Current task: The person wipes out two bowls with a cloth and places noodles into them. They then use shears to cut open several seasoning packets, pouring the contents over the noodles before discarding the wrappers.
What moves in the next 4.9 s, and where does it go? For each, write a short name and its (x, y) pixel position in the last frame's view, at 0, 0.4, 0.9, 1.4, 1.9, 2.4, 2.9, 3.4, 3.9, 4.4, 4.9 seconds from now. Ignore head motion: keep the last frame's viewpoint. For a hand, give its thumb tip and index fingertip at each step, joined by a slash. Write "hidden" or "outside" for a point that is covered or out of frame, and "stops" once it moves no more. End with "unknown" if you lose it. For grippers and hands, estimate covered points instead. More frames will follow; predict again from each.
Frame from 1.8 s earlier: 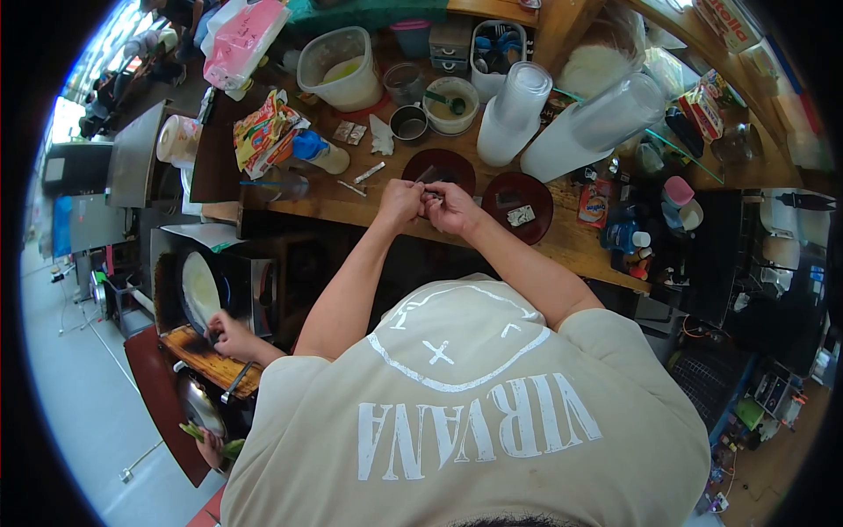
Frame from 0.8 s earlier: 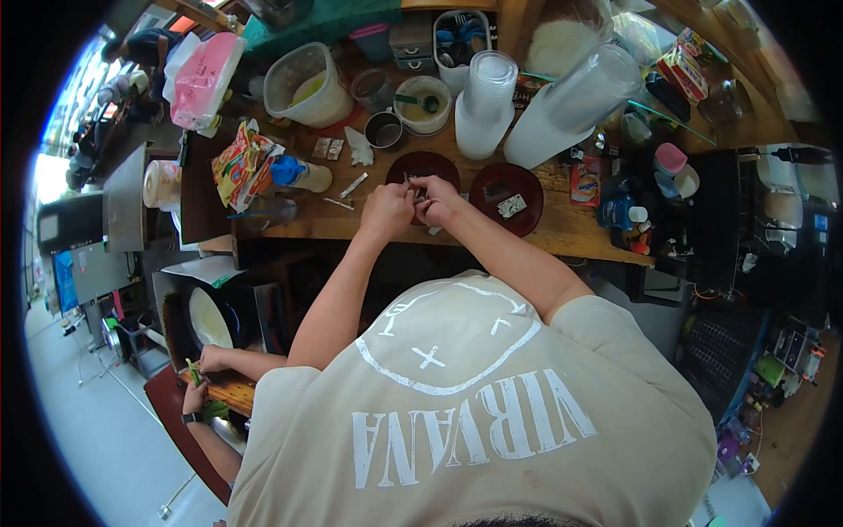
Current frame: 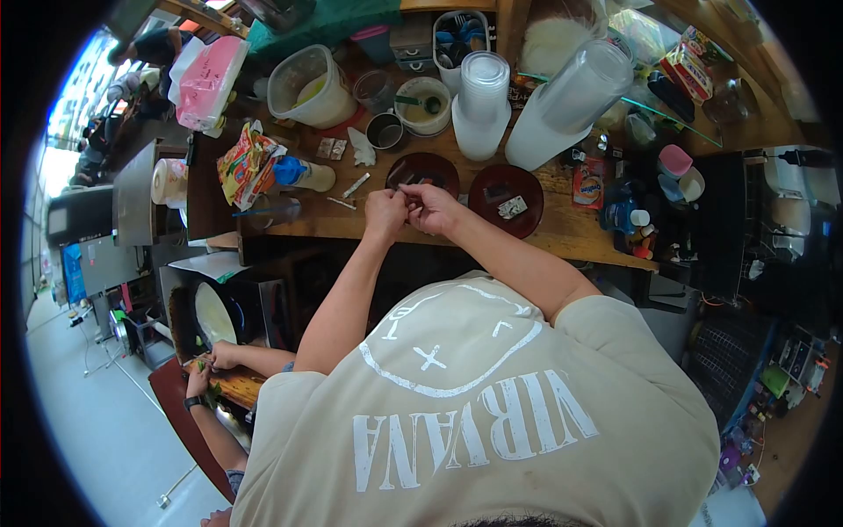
clear sachet of brown and orange sauce: (407, 180) (414, 181) (410, 187) (409, 189) (404, 179) (412, 180) (413, 183) (404, 189) (343, 143) stops
left hand: (403, 189)/(406, 205) (407, 193)/(414, 207) (409, 198)/(405, 209) (409, 201)/(404, 209) (411, 195)/(415, 209) (413, 194)/(413, 207) (411, 196)/(406, 207) (400, 196)/(404, 212) (347, 160)/(359, 170) (367, 156)/(362, 153) (348, 151)/(351, 159)
right hand: (402, 182)/(400, 190) (408, 188)/(405, 193) (408, 188)/(407, 191) (407, 186)/(407, 189) (410, 178)/(404, 185) (412, 188)/(412, 188) (415, 188)/(411, 188) (425, 189)/(412, 196) (444, 230)/(448, 232) (444, 239)/(450, 230) (440, 233)/(444, 237)

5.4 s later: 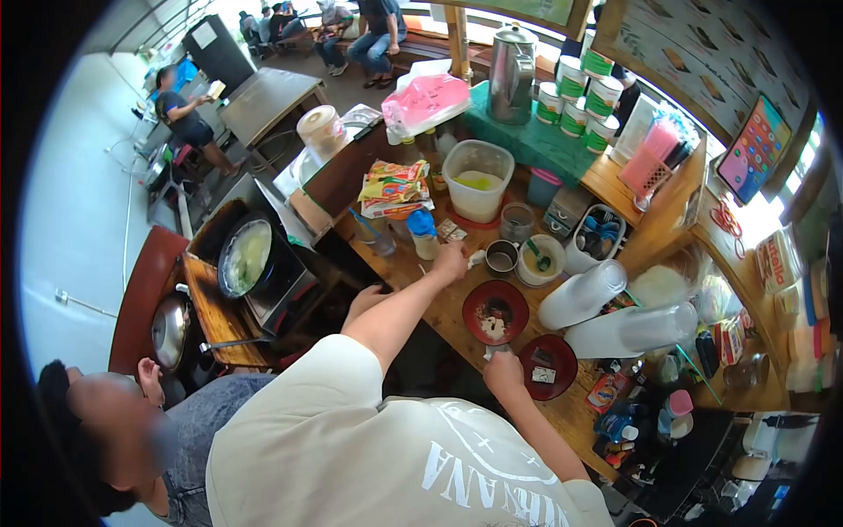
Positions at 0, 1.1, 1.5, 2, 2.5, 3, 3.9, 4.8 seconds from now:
crumpled white tissue: (473, 260) (546, 345) (588, 414) (572, 427) (581, 391) stops
silver seasoning packet: (544, 375) (544, 375) (544, 375) (547, 370) (549, 364) (584, 405) (573, 413) (590, 450)
left hand: (465, 259)/(466, 253) (541, 337)/(554, 332) (574, 424)/(585, 420) (556, 386)/(563, 373) (542, 366)/(542, 360) (584, 417)/(591, 403) (574, 406)/(574, 403) (598, 398)/(596, 385)
right hand: (491, 364)/(494, 366) (566, 359)/(561, 345) (593, 417)/(582, 405) (572, 425)/(566, 421) (583, 403)/(593, 399) (592, 409)/(586, 405) (585, 408)/(586, 413) (598, 450)/(593, 463)

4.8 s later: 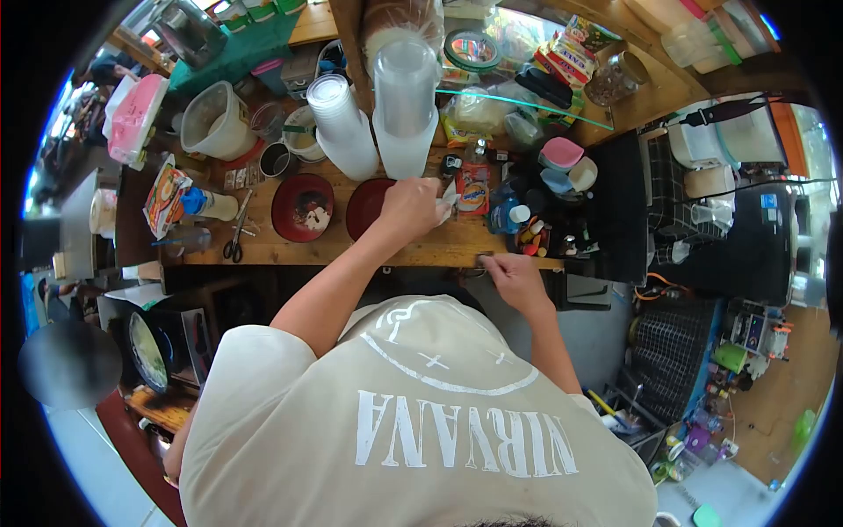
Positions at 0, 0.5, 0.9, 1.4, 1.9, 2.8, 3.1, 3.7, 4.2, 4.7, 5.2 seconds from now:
black-handled scissors: (237, 236) (237, 236) (237, 236) (238, 230) (237, 249) (432, 240) (438, 247) (435, 260) (441, 259) (434, 242) (432, 241)
silver seasoning packet: (483, 261) (443, 250) (383, 248) (379, 234) (387, 254) (477, 227) (479, 229) (460, 244) (460, 243) (461, 245) (426, 220)
left hand: (443, 206)/(432, 194) (441, 247)/(446, 234) (252, 239)/(253, 231) (240, 249)/(235, 241) (239, 259)/(237, 246) (433, 265)/(431, 232) (431, 270)/(433, 248) (427, 275)/(432, 259) (443, 266)/(443, 254) (435, 255)/(431, 249) (408, 257)/(401, 256)
right hand: (491, 255)/(500, 271) (453, 249)/(461, 244) (410, 239)/(415, 234) (409, 220)/(417, 227) (405, 228)/(414, 229) (475, 219)/(469, 217) (474, 225)/(467, 223) (455, 243)/(452, 244) (454, 243)/(451, 244) (451, 242)/(449, 245) (418, 228)/(422, 224)

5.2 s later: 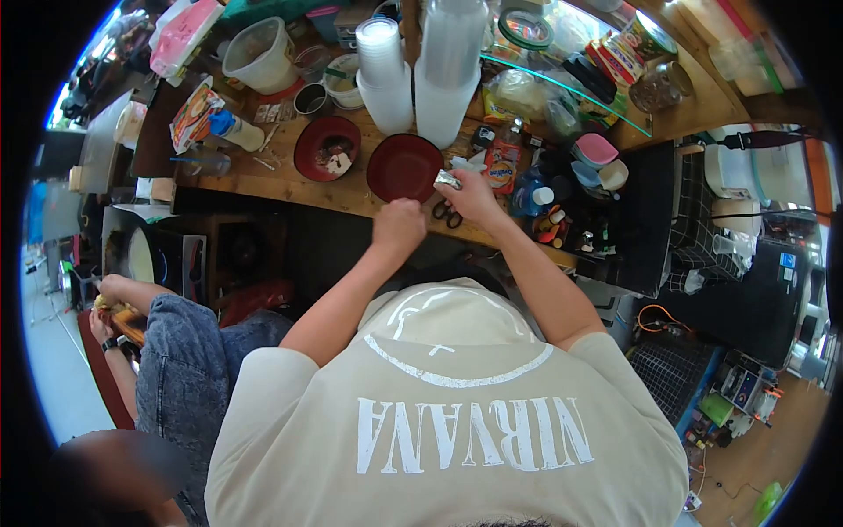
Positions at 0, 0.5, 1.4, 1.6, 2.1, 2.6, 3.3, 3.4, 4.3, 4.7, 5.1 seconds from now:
silver seasoning packet: (448, 179) (391, 171) (397, 167) (398, 165) (404, 170) (410, 165) (410, 160) (405, 159) (418, 149) (461, 165) (468, 153)
left hand: (421, 215)/(414, 213) (402, 176)/(398, 172) (407, 177)/(397, 170) (405, 176)/(397, 170) (406, 179)/(400, 173) (413, 171)/(411, 158) (404, 170)/(402, 168) (399, 170)/(397, 168) (405, 159)/(399, 163) (461, 173)/(455, 161) (466, 196)/(464, 205)
right hand: (438, 188)/(443, 185) (410, 172)/(399, 154) (414, 170)/(410, 159) (414, 168)/(410, 160) (419, 177)/(420, 172) (425, 174)/(424, 170) (447, 175)/(448, 168) (463, 192)/(467, 186) (481, 206)/(481, 207) (480, 212)/(484, 209) (476, 192)/(473, 189)

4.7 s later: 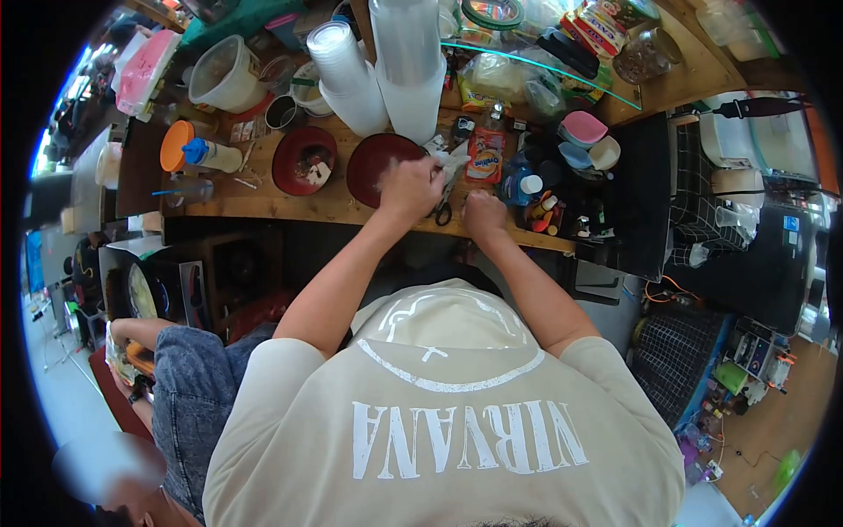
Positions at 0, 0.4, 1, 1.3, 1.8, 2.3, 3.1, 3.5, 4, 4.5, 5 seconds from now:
black-handled scissors: (444, 206) (444, 206) (444, 206) (444, 206) (444, 206) (450, 203) (444, 253) (445, 192) (458, 192) (462, 192) (451, 192)
silver seasoning packet: (436, 167) (436, 147) stops
small clear oil sachet: hidden (453, 191) (440, 168) (439, 165) (461, 178) (502, 193) (521, 178) (527, 166) (509, 173) (506, 173) (490, 176)
left hand: (442, 171)/(434, 158) (450, 193)/(450, 203) (435, 162)/(436, 171) (440, 156)/(440, 162) (448, 173)/(444, 173) (447, 211)/(441, 205) (446, 290)/(454, 268) (449, 221)/(452, 189) (455, 220)/(466, 187) (459, 219)/(469, 188) (436, 213)/(454, 186)
right hand: (469, 205)/(473, 202) (460, 187)/(457, 184) (453, 167)/(446, 165) (452, 163)/(447, 161) (479, 177)/(476, 177) (506, 198)/(509, 193) (531, 183)/(528, 175) (530, 169)/(519, 163) (517, 179)/(502, 177) (510, 184)/(495, 183) (491, 183)/(479, 181)

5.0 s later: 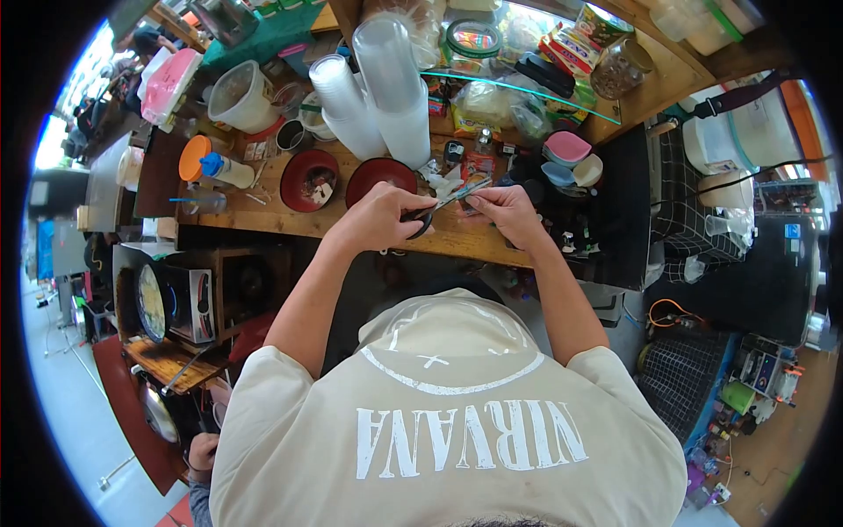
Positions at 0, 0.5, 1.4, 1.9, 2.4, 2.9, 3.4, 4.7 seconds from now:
black-handled scissors: (433, 208) (412, 231) (434, 236) stops
small clear oil sachet: (469, 192) (467, 179) (381, 188) (382, 189) (377, 193) (382, 191) (380, 191) (376, 203)
left hand: (416, 225)/(434, 201) (403, 247)/(411, 224) (380, 209)/(379, 205) (373, 204)/(372, 202) (370, 192)/(373, 202) (376, 196)/(377, 201) (373, 193)/(375, 201) (265, 185)/(265, 189)
right hand: (470, 199)/(459, 197) (471, 179)/(463, 176) (390, 187)/(403, 196) (390, 193)/(400, 202) (376, 192)/(383, 204) stops

